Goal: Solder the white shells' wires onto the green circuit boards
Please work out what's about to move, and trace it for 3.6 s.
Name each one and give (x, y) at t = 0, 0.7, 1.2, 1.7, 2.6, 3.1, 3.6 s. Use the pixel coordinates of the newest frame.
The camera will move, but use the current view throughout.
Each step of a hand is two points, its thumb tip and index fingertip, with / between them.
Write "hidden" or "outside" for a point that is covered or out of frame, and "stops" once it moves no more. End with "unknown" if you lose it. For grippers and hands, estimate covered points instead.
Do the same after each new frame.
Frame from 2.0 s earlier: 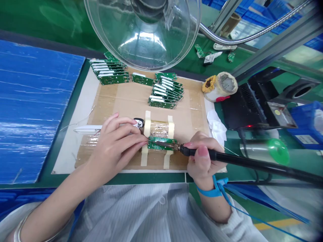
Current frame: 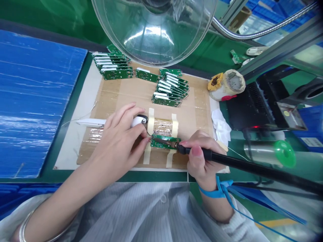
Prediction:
black soldering iron: (207, 155) (188, 163) (180, 169) (181, 168) (225, 183) (227, 186) (227, 184)
white plastic shell with wires: (110, 123) (115, 126) (154, 161) (164, 170) (151, 179) stops
left hand: (146, 135)/(142, 141) (132, 137)/(138, 136) (144, 183)/(157, 162) (158, 161)/(163, 162) (158, 148)/(160, 153) (158, 148)/(160, 153) (158, 149)/(163, 153)
right hand: (188, 144)/(181, 147) (172, 153)/(169, 141) (153, 184)/(168, 147) (153, 183)/(168, 146) (212, 173)/(196, 166) (213, 175)/(197, 167) (213, 172)/(197, 165)

